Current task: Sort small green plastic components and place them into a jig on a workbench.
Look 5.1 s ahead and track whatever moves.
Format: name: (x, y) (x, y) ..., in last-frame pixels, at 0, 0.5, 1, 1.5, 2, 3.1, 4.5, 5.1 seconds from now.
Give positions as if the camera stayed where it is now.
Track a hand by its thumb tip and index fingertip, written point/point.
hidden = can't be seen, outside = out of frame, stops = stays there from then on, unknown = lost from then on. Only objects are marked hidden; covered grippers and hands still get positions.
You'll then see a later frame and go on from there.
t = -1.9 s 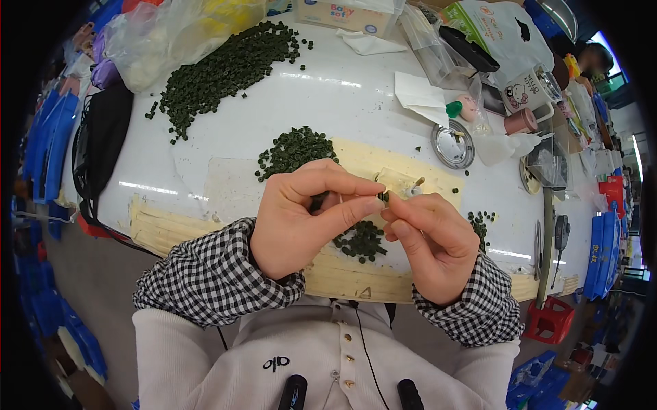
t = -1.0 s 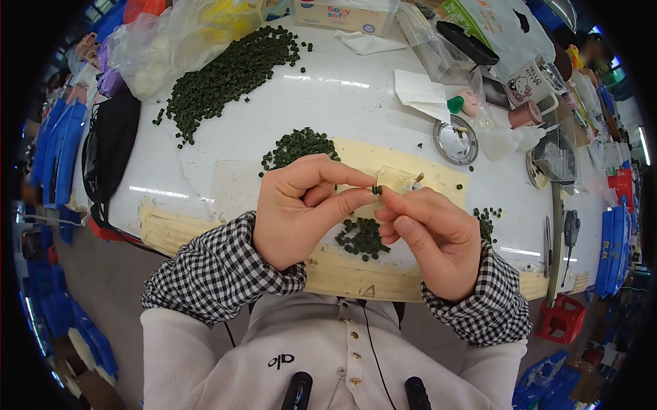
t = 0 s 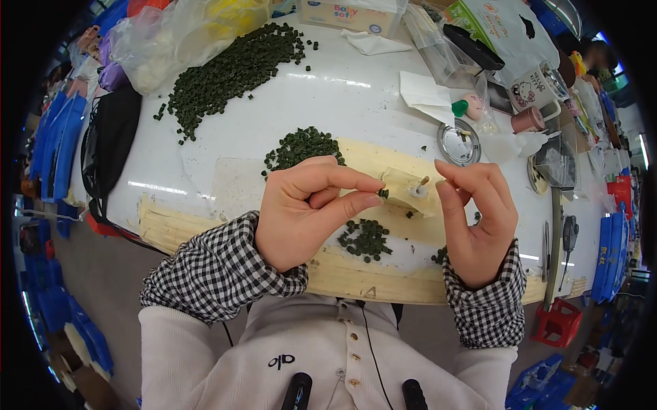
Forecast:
thin needle applicator with a brown handle: (423, 182) (428, 184) (432, 216) (432, 215) (431, 184) stops
small green plastic assembly: (383, 193) (385, 195) (392, 210) (393, 214) (389, 209) hidden hidden hidden
left hand: (366, 207)/(373, 188) (367, 209)/(376, 191) (374, 222)/(384, 205) (376, 224)/(386, 208) (370, 220)/(380, 203) (365, 247)/(373, 235) (331, 154)/(347, 149) (339, 157)/(367, 165)
right hand: (438, 192)/(439, 169) (444, 184)/(450, 176) (431, 217)/(436, 203) (423, 216)/(428, 205) (437, 183)/(443, 179) (468, 201)/(474, 184) (470, 226)/(475, 228) (478, 225)/(483, 216)

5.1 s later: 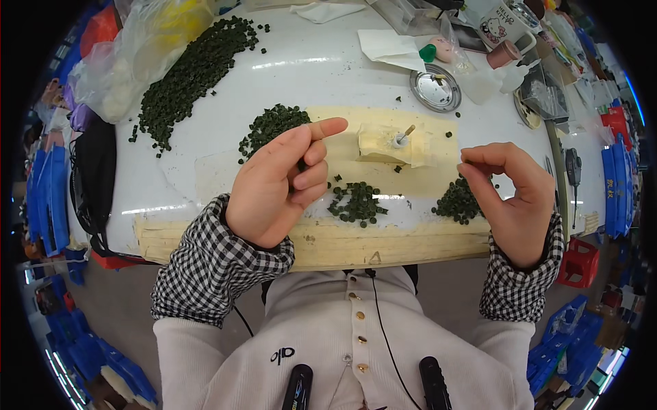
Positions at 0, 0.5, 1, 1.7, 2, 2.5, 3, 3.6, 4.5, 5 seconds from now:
small green plastic component: hidden hidden (349, 150) (364, 160) (360, 163) (361, 163) (362, 164) (355, 153) (349, 144) (350, 143)
small green plastic cap: hidden hidden hidden (381, 156) (370, 157) (377, 157) (368, 164) (363, 155) (354, 143) (354, 142)
left hand: (306, 128)/(339, 130) (326, 134)/(353, 129) (331, 149)/(355, 136) (350, 169)/(359, 156) (348, 168)/(355, 156) (349, 166)/(354, 156) (346, 164)/(355, 164) (341, 152)/(348, 153) (335, 162)/(340, 138) (334, 161)/(341, 136)
right hand: (470, 167)/(473, 156) (395, 172)/(382, 157) (392, 163)/(377, 146) (391, 169)/(387, 151) (393, 175)/(383, 154) (385, 173)/(369, 147) (383, 176)/(364, 147) (378, 175)/(363, 145) (378, 176)/(355, 142) (378, 173)/(356, 141)

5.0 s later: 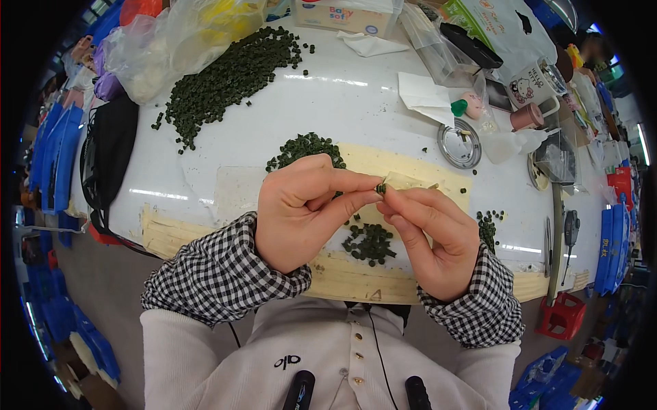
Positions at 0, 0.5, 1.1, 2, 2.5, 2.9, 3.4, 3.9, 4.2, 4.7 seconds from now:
thin needle applicator with a brown handle: (432, 187) (432, 187) (434, 186) (420, 218) (435, 192) stops
small green plastic component: (379, 189) (378, 189) (379, 187) (391, 218) (389, 212) (385, 203) stops
small green plastic cap: (383, 189) (382, 189) (382, 187) (395, 218) (393, 212) (389, 203) stops
left hand: (360, 202)/(373, 181) (360, 200)/(372, 182) (362, 201)/(371, 181) (376, 227)/(387, 211) (370, 224)/(382, 206) (366, 214)/(378, 197) (366, 210)/(380, 192) stops
right hand: (398, 220)/(387, 189) (398, 219)/(386, 188) (438, 188)/(444, 177) (423, 217)/(429, 206) (448, 189)/(453, 186) (438, 189)/(444, 184) (411, 230)/(401, 193) (400, 233)/(391, 200) stops

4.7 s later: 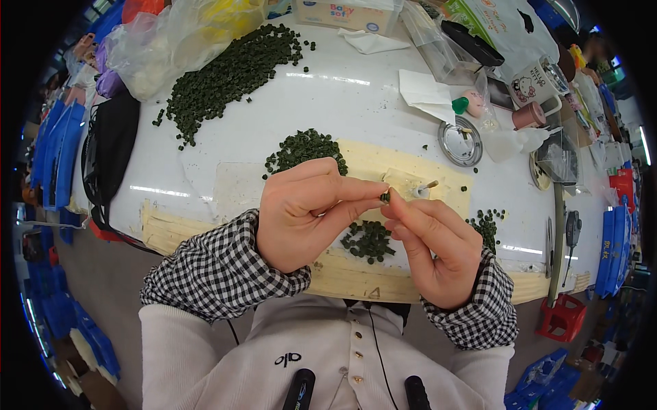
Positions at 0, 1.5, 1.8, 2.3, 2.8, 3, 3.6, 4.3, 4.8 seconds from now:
small green plastic component: hidden hidden hidden hidden (367, 176) (370, 182) (373, 186) (377, 191) (375, 194)
left hand: (364, 206)/(381, 185) (331, 150)/(348, 144) (313, 134)/(334, 134) (333, 147)/(358, 141) (352, 173)/(377, 167) (352, 180)/(371, 174) (351, 178)/(373, 173) (357, 193)/(375, 179) (361, 202)/(369, 185)
right hand: (398, 227)/(391, 191) (476, 220)/(481, 219) (471, 214)/(475, 211) (468, 218)/(473, 214) (433, 219)/(429, 198) (415, 218)/(402, 195) (409, 212)/(392, 188) (409, 213)/(397, 190) (407, 214)/(399, 191)

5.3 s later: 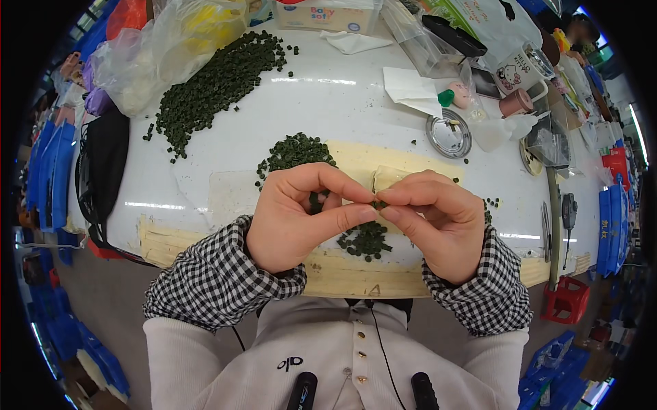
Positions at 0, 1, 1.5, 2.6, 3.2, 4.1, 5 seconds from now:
small green plastic component: (375, 205) (366, 183) (365, 180) hidden (368, 183) (369, 186) (366, 180)
small green plastic cap: (381, 205) (371, 183) (370, 180) (371, 183) (372, 183) (373, 186) (370, 179)
left hand: (365, 216)/(367, 199) (354, 198)/(357, 179) (355, 196)/(360, 174) unknown
right hand: (394, 216)/(384, 198) (390, 213)/(375, 179) (390, 213)/(375, 181) (390, 216)/(375, 184) (392, 216)/(376, 185) (393, 216)/(376, 187) (437, 175)/(443, 159)

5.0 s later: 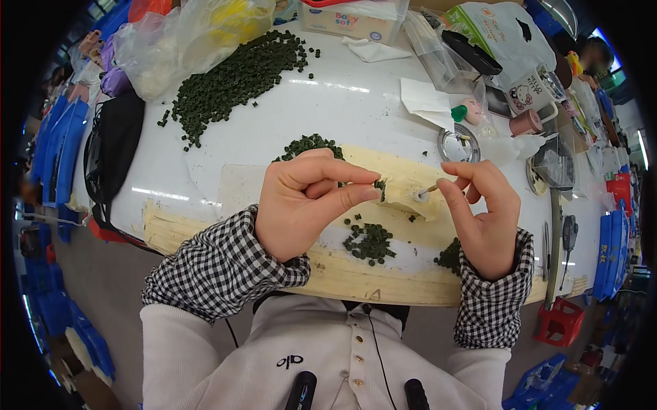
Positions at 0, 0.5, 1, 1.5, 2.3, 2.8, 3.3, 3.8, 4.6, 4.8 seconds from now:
thin needle applicator with a brown handle: (432, 189) (467, 190) (421, 219) (449, 204) (428, 187) stops
small green plastic component: (378, 184) (384, 195) (391, 218) (391, 217) (380, 192) (381, 194) hidden hidden hidden hidden
small green plastic cap: (382, 184) (388, 195) (395, 218) (394, 218) (384, 192) (385, 195) hidden hidden hidden hidden
left hand: (365, 200)/(372, 180) (371, 212)/(379, 190) (378, 229)/(386, 210) (377, 228)/(384, 209) (367, 208)/(373, 188) (368, 211)/(376, 188) (360, 236)/(367, 226) (331, 154)/(347, 143) (336, 149)/(361, 170) (344, 159)/(374, 177)
right hand: (446, 186)/(452, 171) (466, 193)/(472, 186) (425, 217)/(429, 204) (444, 201)/(448, 195) (409, 223)/(399, 190) (403, 227)/(393, 195) (492, 215)/(493, 210) (480, 217)/(486, 215) (412, 233)/(407, 215) (410, 229)/(404, 209)

